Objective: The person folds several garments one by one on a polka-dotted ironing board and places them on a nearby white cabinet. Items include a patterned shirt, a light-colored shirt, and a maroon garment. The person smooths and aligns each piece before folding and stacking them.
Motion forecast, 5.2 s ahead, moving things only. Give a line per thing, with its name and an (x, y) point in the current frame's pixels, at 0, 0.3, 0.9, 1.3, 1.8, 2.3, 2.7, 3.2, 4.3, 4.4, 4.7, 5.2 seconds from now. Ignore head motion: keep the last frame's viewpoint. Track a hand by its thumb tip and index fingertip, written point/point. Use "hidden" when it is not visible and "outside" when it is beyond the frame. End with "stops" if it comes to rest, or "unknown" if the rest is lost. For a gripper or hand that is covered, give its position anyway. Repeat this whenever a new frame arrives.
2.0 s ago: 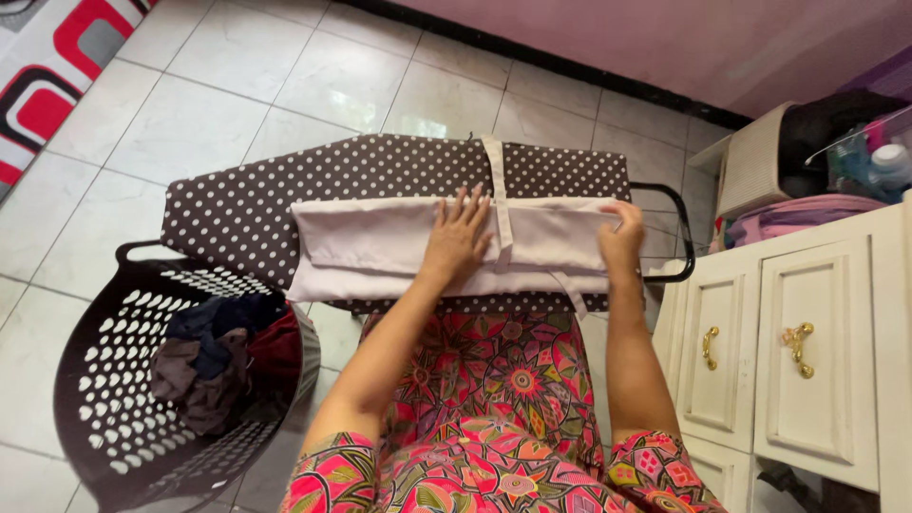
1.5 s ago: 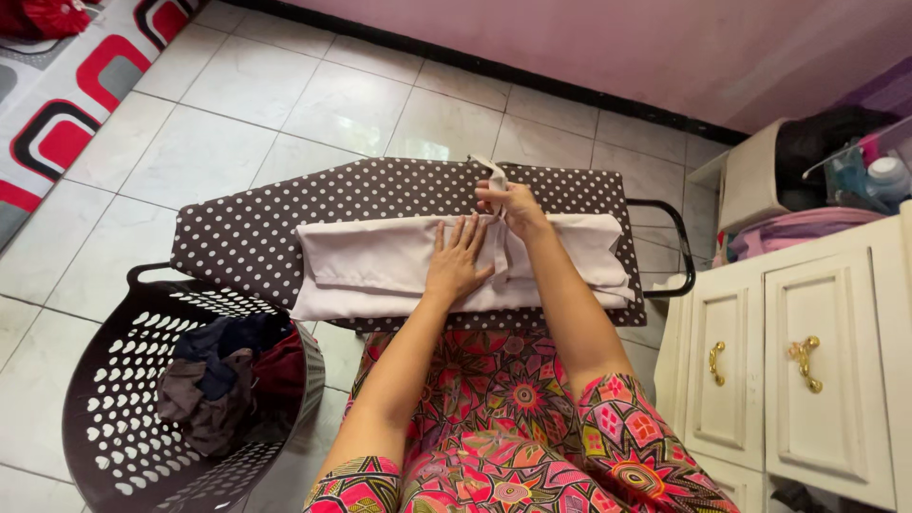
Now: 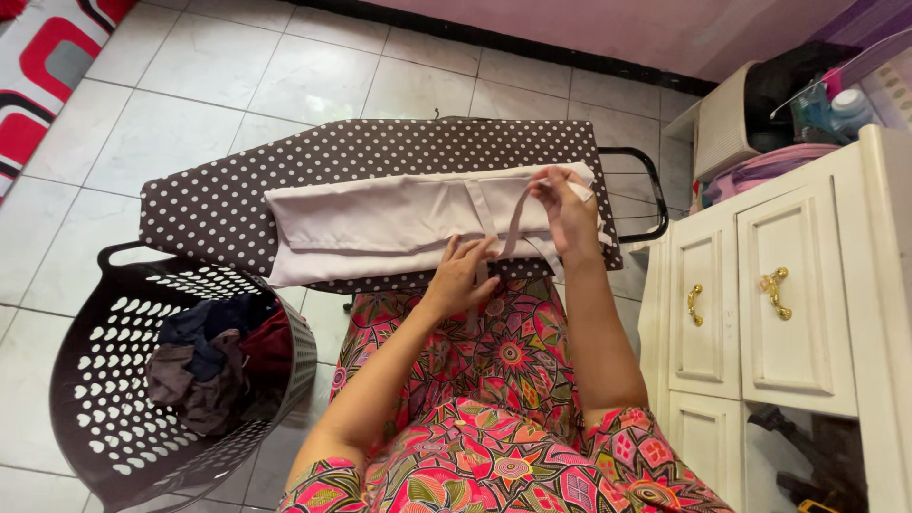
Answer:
pale pink button shirt: (435, 224) (429, 225) (426, 228) (426, 230) (425, 226) (433, 229) (422, 222) (415, 222) (392, 225) (391, 227) (389, 225) (384, 230)
left hand: (495, 280)/(491, 235) (491, 254)/(487, 221) (467, 229)/(483, 227) (485, 241)/(483, 224) (456, 195)/(440, 168) (456, 200)/(431, 169) (510, 225)/(506, 195) (546, 229)/(513, 176) (464, 270)/(464, 265) (466, 260)/(467, 255) (483, 209)/(471, 179) (505, 212)/(463, 204)
right hand: (554, 167)/(545, 169) (544, 247)/(554, 244) (514, 252)/(499, 259) (511, 220)/(515, 199) (490, 201)/(494, 182) (531, 249)/(553, 230) (561, 208)/(576, 204) (545, 207)/(574, 186) (453, 226)/(471, 198) (456, 230)/(470, 206) (469, 256)/(468, 248) (494, 230)/(500, 226)

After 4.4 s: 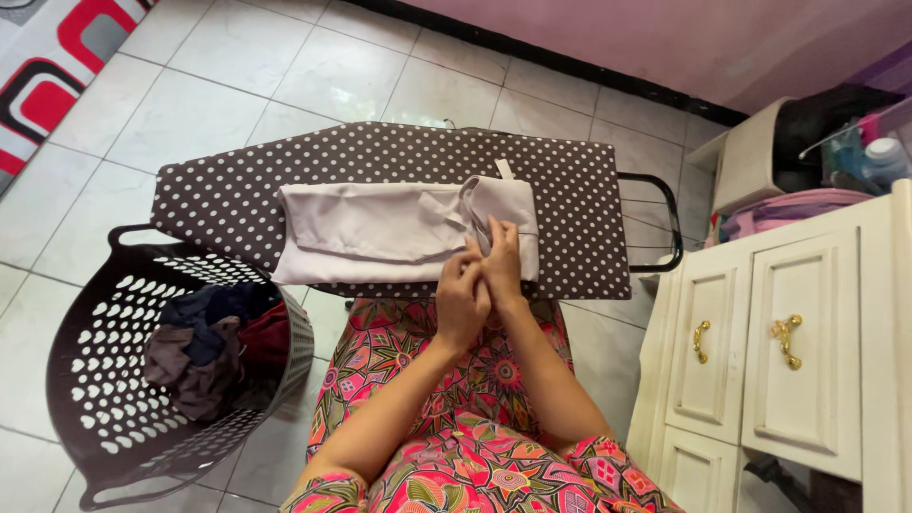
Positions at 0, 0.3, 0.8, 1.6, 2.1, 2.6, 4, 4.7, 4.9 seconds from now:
pale pink button shirt: (409, 232) (406, 229) (400, 233) (440, 233) (413, 238) (417, 238) (474, 241) stops
left hand: (482, 275)/(483, 270) (502, 224)/(493, 192) (524, 229)/(482, 216) (517, 213)/(519, 214) (366, 226)/(377, 220) (361, 192)/(378, 210) (442, 265)/(424, 233) (414, 202)/(413, 198) (421, 204)/(418, 198)
right hand: (473, 241)/(489, 218) (483, 269)/(482, 261) (510, 245)/(516, 242) (406, 221)/(436, 191) (420, 242)/(433, 226) (407, 313)/(406, 302) (519, 211)/(499, 212) (456, 200)/(444, 174) (461, 189)/(457, 182)

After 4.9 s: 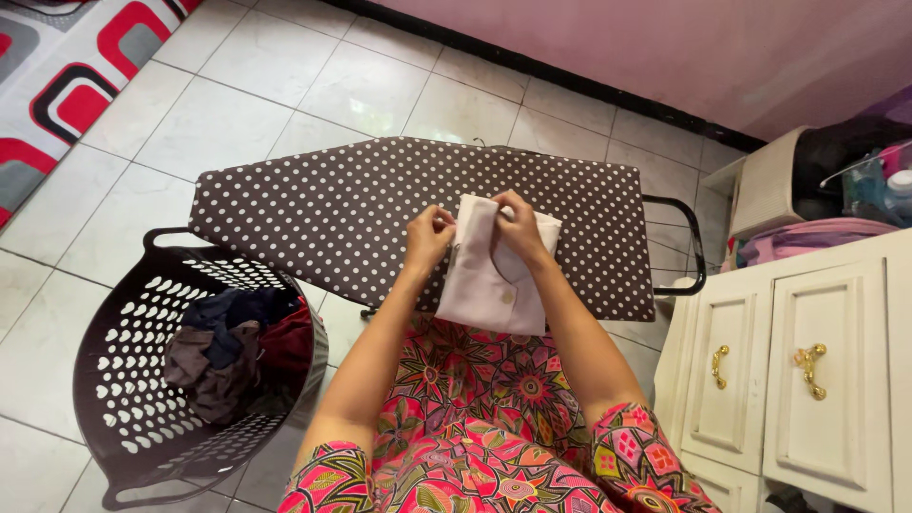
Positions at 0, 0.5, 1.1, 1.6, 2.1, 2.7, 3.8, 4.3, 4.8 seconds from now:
pale pink button shirt: (499, 266) (501, 260) (499, 253) (495, 248) (493, 257) (541, 244) outside outside outside
left hand: (453, 226)/(449, 220) (463, 233)/(456, 241) (458, 221)/(452, 238) (460, 217)/(450, 231) (466, 207)/(454, 228) (543, 157)/(547, 181) outside outside outside
right hand: (492, 213)/(488, 205) (478, 200)/(479, 194) (543, 202)/(555, 201) (533, 252)/(542, 263) (530, 226)/(540, 252) (618, 216)/(602, 216) outside outside outside

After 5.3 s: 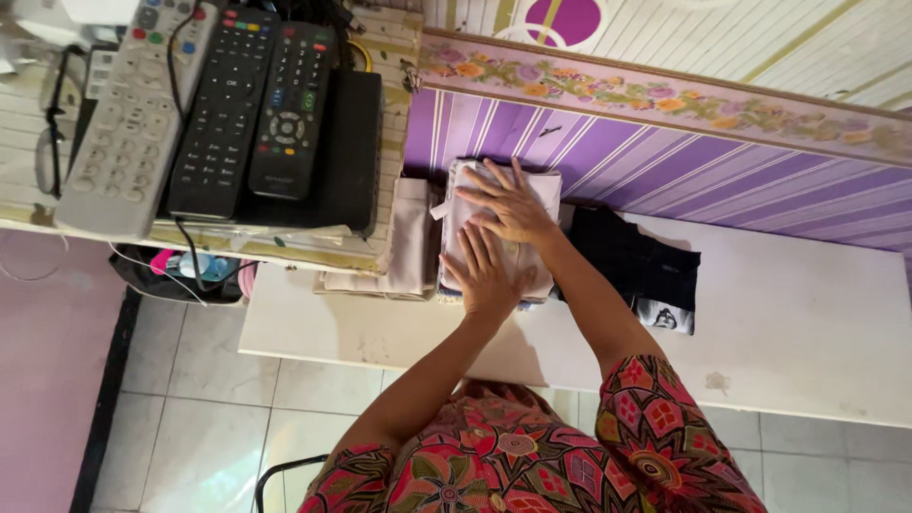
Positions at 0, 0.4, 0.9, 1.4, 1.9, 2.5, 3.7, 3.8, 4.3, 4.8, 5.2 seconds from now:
pale pink button shirt: (499, 231) (494, 235) (430, 238) (430, 238) (430, 238) hidden hidden hidden hidden hidden hidden
left hand: (531, 271)/(480, 227) (535, 293)/(478, 236) (512, 319)/(453, 275) (421, 451)/(363, 445) outside outside outside outside outside outside outside
right hand: (469, 223)/(456, 191) (469, 226)/(453, 199) (434, 231)/(420, 198) (315, 421)/(318, 426) outside outside outside outside outside outside outside

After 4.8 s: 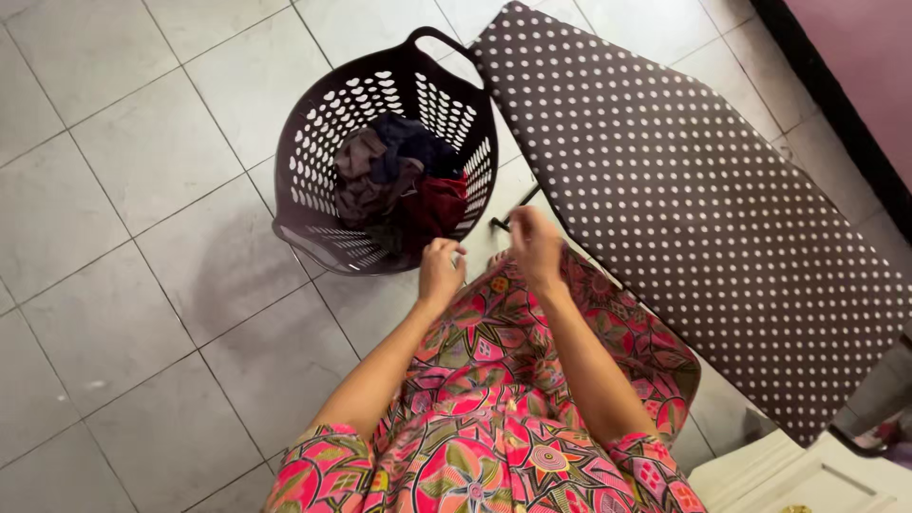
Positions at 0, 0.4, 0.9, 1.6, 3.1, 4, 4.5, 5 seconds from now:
maroon shorts: (436, 207) (436, 207) (431, 221) (495, 215) (695, 318) (851, 348) outside outside
left hand: (461, 257)/(463, 252) (430, 232)/(414, 221) (439, 214)/(437, 224) (439, 221)/(419, 196) (703, 219)/(723, 212) outside outside outside
right hand: (517, 220)/(516, 218) (453, 229)/(449, 226) (457, 229)/(448, 197) (577, 216)/(566, 204) (739, 413)/(756, 406) outside outside outside

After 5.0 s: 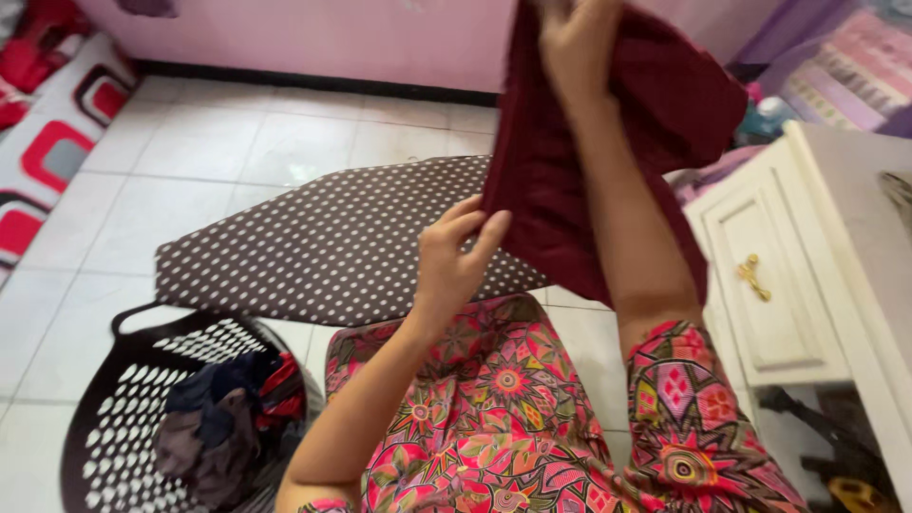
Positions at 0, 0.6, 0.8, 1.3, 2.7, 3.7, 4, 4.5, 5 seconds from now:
maroon shorts: (606, 150) (456, 241) (451, 244) (473, 263) (366, 255) (403, 265) (505, 251) (581, 235) (424, 245)
left hand: (497, 226)/(493, 230) (368, 286)/(341, 258) (373, 285)/(372, 245) (408, 230)/(396, 218) (288, 218)/(311, 181) (287, 242)/(311, 208) (414, 252)/(451, 212) (510, 230)/(530, 222) (320, 267)/(326, 243)
right hand: (505, 31)/(514, 20) (364, 183)/(362, 174) (371, 179)/(366, 162) (405, 269)/(415, 255) (434, 282)/(439, 272) (506, 250)/(498, 239) (614, 201)/(613, 191) (676, 111)/(684, 115) (457, 173)/(460, 158)

